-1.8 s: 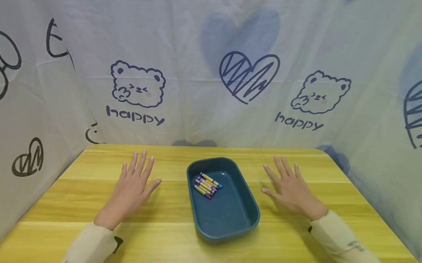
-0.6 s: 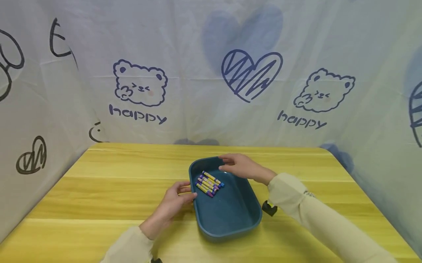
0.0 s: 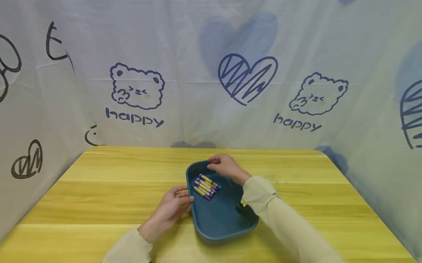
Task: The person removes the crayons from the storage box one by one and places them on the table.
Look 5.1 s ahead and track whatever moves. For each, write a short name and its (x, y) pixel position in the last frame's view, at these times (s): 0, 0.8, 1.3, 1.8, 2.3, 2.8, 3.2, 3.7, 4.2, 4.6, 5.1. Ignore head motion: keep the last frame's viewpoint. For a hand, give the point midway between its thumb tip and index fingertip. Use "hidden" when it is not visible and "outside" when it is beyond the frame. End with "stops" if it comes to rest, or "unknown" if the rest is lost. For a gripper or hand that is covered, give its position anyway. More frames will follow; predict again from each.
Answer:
yellow-wrapped crayon with pale tip: (209, 180) (209, 180) (209, 180) (209, 179) (209, 176) (213, 164) (222, 154) (235, 152) (248, 160) (253, 170) (254, 179)
right hand: (207, 162) (206, 171) (205, 175) (206, 174) (205, 172) (208, 162) (217, 152) (231, 151) (243, 158) (247, 166) (248, 175)

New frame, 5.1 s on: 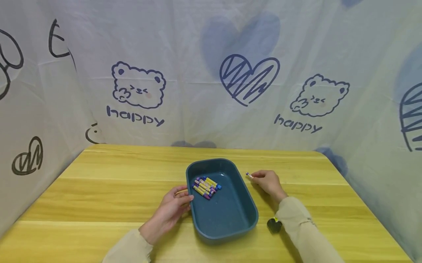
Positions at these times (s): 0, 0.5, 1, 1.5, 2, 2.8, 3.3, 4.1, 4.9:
right hand: (248, 176) (248, 178) (248, 178) (248, 177) (248, 169) (221, 156) (207, 164) (204, 176) (204, 180)

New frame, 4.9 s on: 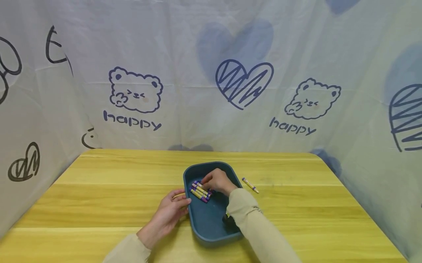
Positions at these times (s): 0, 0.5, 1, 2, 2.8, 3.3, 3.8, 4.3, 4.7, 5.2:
yellow-wrapped purple crayon: (205, 188) (205, 186) (205, 178) (221, 165) (249, 167) (257, 176) (259, 182) stops
right hand: (201, 183) (201, 180) (201, 171) (216, 160) (244, 163) (251, 171) (253, 176) (253, 178) (253, 179) (256, 175)

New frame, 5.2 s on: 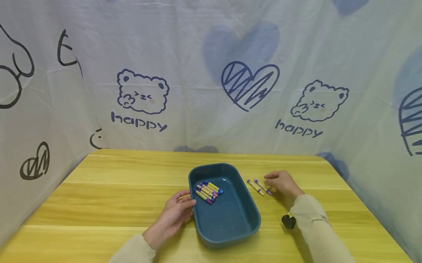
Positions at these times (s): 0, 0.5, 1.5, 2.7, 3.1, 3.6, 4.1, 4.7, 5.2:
yellow-wrapped bright blue crayon: (214, 187) (214, 187) (214, 187) (214, 187) (214, 186) (213, 181) (211, 174) (215, 164) (238, 159)
right hand: (261, 177) (252, 162) (211, 167) (210, 182) (211, 181) (210, 176) (207, 169) (211, 159) (232, 154)

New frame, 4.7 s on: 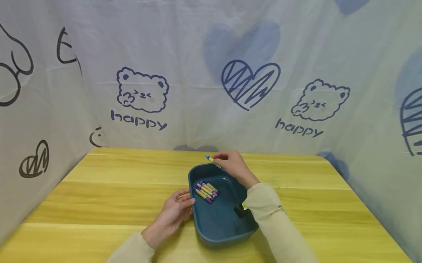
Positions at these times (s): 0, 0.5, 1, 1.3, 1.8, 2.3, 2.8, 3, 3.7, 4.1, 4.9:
yellow-wrapped bright blue crayon: (215, 163) (238, 158) (262, 169) (267, 175) (271, 183) stops
right hand: (211, 158) (232, 153) (254, 163) (260, 170) (265, 177) (266, 178) (265, 180) (265, 179) (269, 173) (260, 162) (228, 158)

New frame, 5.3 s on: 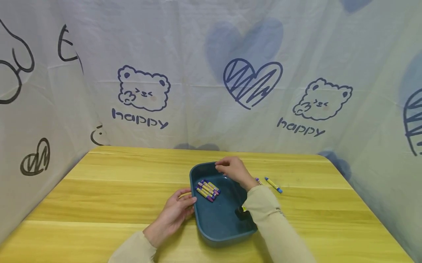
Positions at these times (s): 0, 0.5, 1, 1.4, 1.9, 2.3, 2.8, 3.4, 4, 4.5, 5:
yellow-wrapped navy crayon: (212, 186) (212, 186) (212, 186) (212, 185) (213, 185) (214, 183) (213, 175) (215, 166) (218, 152) (237, 149) (257, 160)
right hand: (215, 165) (209, 174) (211, 176) (210, 179) (210, 182) (209, 177) (209, 171) (211, 164) (216, 151) (234, 147) (252, 156)

